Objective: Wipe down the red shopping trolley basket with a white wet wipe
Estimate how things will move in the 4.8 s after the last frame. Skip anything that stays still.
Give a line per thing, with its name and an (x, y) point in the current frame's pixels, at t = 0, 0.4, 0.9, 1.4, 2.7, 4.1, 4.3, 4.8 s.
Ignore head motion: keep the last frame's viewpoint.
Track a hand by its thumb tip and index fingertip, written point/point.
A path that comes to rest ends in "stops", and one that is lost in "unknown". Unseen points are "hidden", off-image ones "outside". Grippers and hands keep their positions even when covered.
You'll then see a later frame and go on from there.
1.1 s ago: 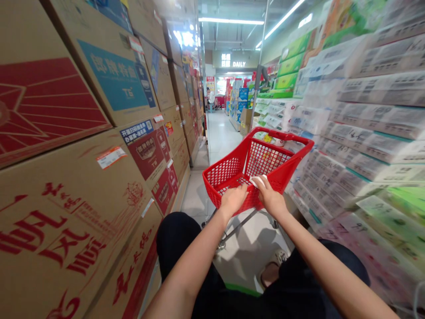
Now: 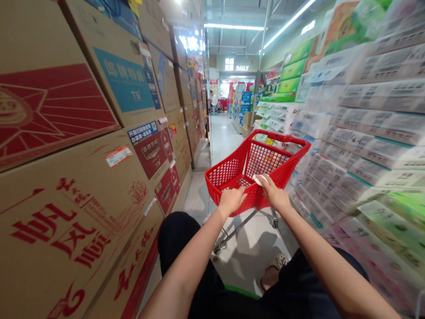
white wet wipe: (259, 180) (250, 186) (258, 184) (264, 183) (263, 186) (256, 194) (263, 189) (271, 196)
left hand: (247, 195)/(243, 192) (247, 195)/(243, 191) (247, 193)/(244, 194) (254, 194)/(250, 195) (253, 199)/(249, 197) (243, 211)/(249, 194) (239, 208)/(246, 191) (250, 211)/(257, 191)
right hand: (266, 189)/(258, 176) (255, 197)/(247, 182) (262, 195)/(255, 179) (269, 193)/(261, 178) (268, 197)/(260, 181) (267, 209)/(256, 191) (270, 202)/(262, 184) (280, 211)/(269, 192)

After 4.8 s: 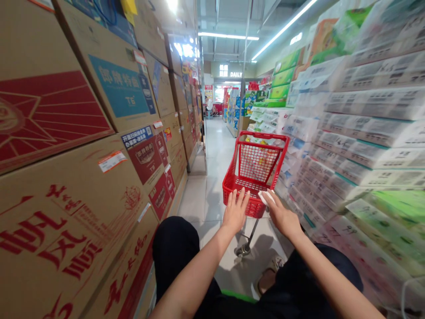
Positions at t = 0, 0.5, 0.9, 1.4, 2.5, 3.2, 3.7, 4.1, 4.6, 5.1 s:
red shopping trolley: (254, 176) (253, 176) (255, 177) (254, 176) (255, 177) (255, 177) (256, 178) (260, 180) (254, 180) (243, 176)
white wet wipe: (265, 197) (263, 199) (267, 201) (266, 201) (281, 200) (280, 201) (273, 202) (282, 207) (287, 203) (272, 201)
left hand: (245, 213)/(251, 193) (247, 214)/(253, 195) (253, 218)/(258, 196) (246, 216)/(255, 196) (251, 217)/(259, 198) (252, 217)/(260, 198) (257, 217)/(261, 201) (268, 220)/(271, 207) (266, 219)/(272, 200) (258, 216)/(266, 193)
right hand: (274, 212)/(263, 193) (271, 216)/(263, 197) (264, 215)/(262, 196) (267, 217)/(263, 196) (281, 218)/(278, 197) (277, 216)/(276, 196) (276, 219)/(269, 198) (286, 223)/(281, 203) (290, 219)/(288, 197) (279, 217)/(273, 196)

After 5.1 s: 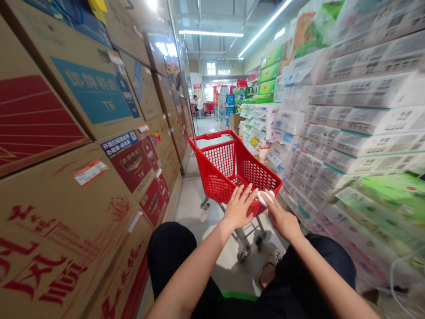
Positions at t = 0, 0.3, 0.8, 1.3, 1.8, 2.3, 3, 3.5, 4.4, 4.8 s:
red shopping trolley: (234, 175) (229, 175) (225, 176) (226, 176) (228, 177) (232, 180) (235, 182) stops
white wet wipe: (264, 198) (266, 194) (264, 195) (269, 191) (276, 191) (280, 192) (282, 192) (273, 191) (269, 192) (262, 186)
left hand: (251, 213)/(257, 190) (251, 215)/(256, 191) (244, 212)/(254, 192) (244, 206)/(254, 187) (247, 204)/(256, 185) (251, 205)/(260, 185) (251, 207)/(260, 185) (255, 210)/(260, 187) (254, 211)/(261, 188) (251, 208)/(258, 187)
right hand: (272, 212)/(264, 192) (271, 209)/(264, 189) (274, 210)/(264, 191) (269, 209)/(266, 189) (281, 206)/(276, 186) (284, 205)/(277, 187) (279, 204)/(277, 185) (269, 199)/(268, 184) (273, 196)/(269, 184) (259, 194)/(258, 181)

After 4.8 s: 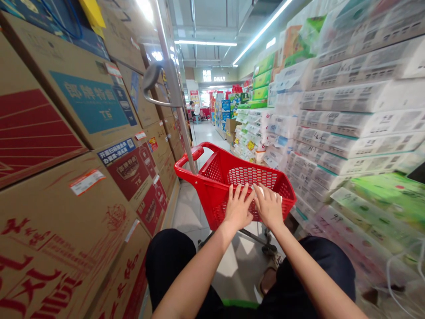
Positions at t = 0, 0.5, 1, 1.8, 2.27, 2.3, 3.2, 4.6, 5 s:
red shopping trolley: (235, 189) (235, 189) (234, 187) (233, 185) (237, 187) (236, 187) (238, 188) (242, 189) (244, 189)
white wet wipe: (260, 191) (268, 196) (276, 201) (272, 196) (248, 193) (249, 193) (269, 194) (256, 192) (264, 192)
left hand: (250, 212)/(255, 191) (250, 215)/(253, 191) (244, 212)/(250, 189) (234, 205)/(244, 187) (242, 205)/(246, 182) (242, 205)/(246, 183) (246, 208)/(249, 186) (248, 209)/(252, 188) (250, 209)/(254, 188)
right hand: (257, 198)/(255, 186) (268, 200)/(266, 189) (277, 202)/(274, 191) (276, 198)/(270, 187) (250, 195)/(245, 184) (254, 195)/(248, 184) (271, 196)/(267, 186) (254, 200)/(254, 186) (255, 200)/(258, 185)

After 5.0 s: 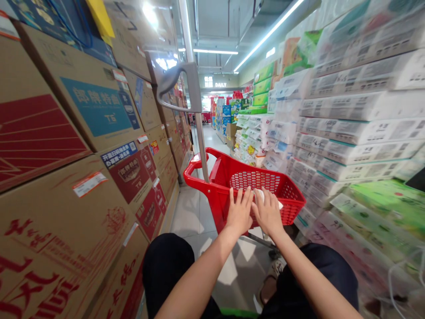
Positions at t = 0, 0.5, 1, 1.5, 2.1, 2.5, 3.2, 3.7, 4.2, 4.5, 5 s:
white wet wipe: (264, 197) (270, 198) (271, 196) (245, 193) (251, 193) (250, 197) (233, 194) (253, 199) (246, 197) (252, 192) (274, 195)
left hand: (250, 214)/(254, 192) (251, 215)/(255, 193) (240, 209)/(248, 190) (236, 205)/(238, 186) (241, 207)/(244, 186) (242, 208)/(245, 185) (230, 202)/(232, 182) (228, 204)/(235, 185) (222, 203)/(231, 184) (241, 204)/(242, 187) (239, 205)/(243, 187)
right hand: (255, 204)/(258, 190) (259, 205)/(263, 189) (267, 204)/(266, 190) (240, 202)/(239, 187) (245, 204)/(242, 187) (252, 201)/(248, 186) (237, 198)/(233, 183) (255, 201)/(250, 187) (249, 203)/(245, 187) (246, 201)/(244, 186) (263, 199)/(262, 188)

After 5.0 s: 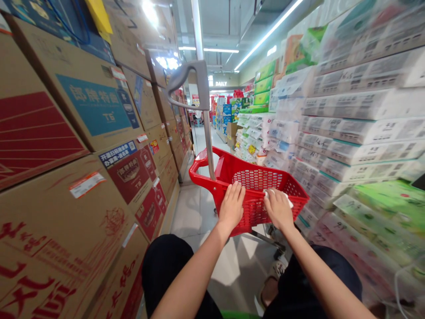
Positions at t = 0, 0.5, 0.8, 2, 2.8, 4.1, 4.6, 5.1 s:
red shopping trolley: (248, 192) (245, 190) (246, 189) (240, 181) (231, 182) (232, 185) stops
white wet wipe: (276, 196) (272, 198) (269, 192) (265, 193) (254, 202) (259, 219) (258, 216) (268, 217)
left hand: (240, 206)/(245, 187) (235, 202)/(242, 185) (239, 200)/(243, 182) (240, 194)/(240, 178) (234, 205)/(239, 188) (248, 215)/(246, 197) (251, 225)/(249, 202) (254, 233)/(255, 209)
right hand: (265, 200)/(264, 189) (274, 200)/(270, 188) (260, 198)/(262, 186) (268, 197)/(265, 185) (257, 210)/(254, 194) (264, 225)/(260, 210) (260, 220)/(256, 206) (271, 216)/(264, 208)

